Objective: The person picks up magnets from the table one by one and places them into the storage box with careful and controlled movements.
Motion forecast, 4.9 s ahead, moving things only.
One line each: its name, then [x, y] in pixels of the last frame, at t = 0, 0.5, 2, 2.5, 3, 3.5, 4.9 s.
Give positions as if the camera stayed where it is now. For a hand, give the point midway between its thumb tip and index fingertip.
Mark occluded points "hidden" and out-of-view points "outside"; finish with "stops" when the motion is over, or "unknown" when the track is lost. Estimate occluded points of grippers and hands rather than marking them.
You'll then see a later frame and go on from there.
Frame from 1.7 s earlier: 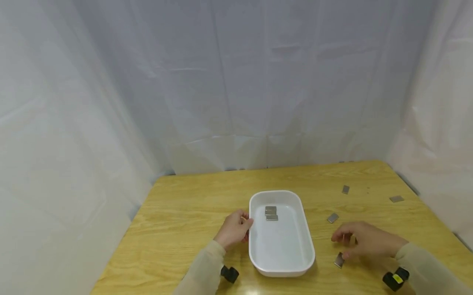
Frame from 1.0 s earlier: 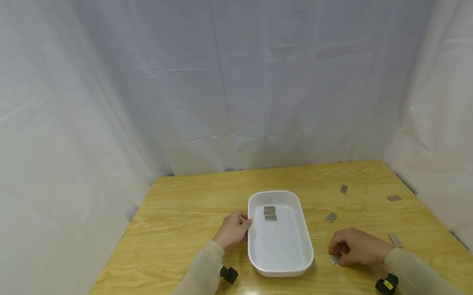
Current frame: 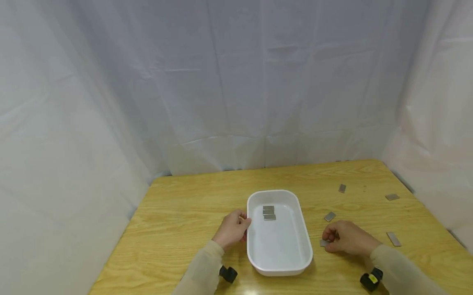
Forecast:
flat silver rectangular magnet: [324, 243] [325, 243] [325, 243] [325, 240] [327, 237] [329, 237] [328, 227]
right hand: [314, 240] [318, 238] [319, 242] [318, 236] [316, 234] [317, 236] [315, 224]

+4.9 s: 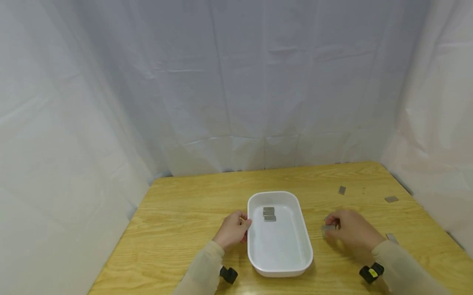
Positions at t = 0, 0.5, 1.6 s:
flat silver rectangular magnet: [328, 229] [324, 216] hidden
right hand: [315, 225] [312, 215] unknown

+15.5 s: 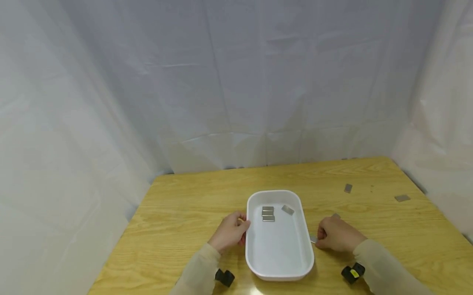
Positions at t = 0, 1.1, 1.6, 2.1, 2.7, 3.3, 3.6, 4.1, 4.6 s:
flat silver rectangular magnet: [314, 239] [318, 240] [321, 236] [322, 235] [320, 236] [320, 229] [320, 223] [323, 215] hidden
right hand: [309, 239] [313, 238] [311, 233] [311, 234] [311, 235] [310, 229] [309, 223] [311, 217] unknown

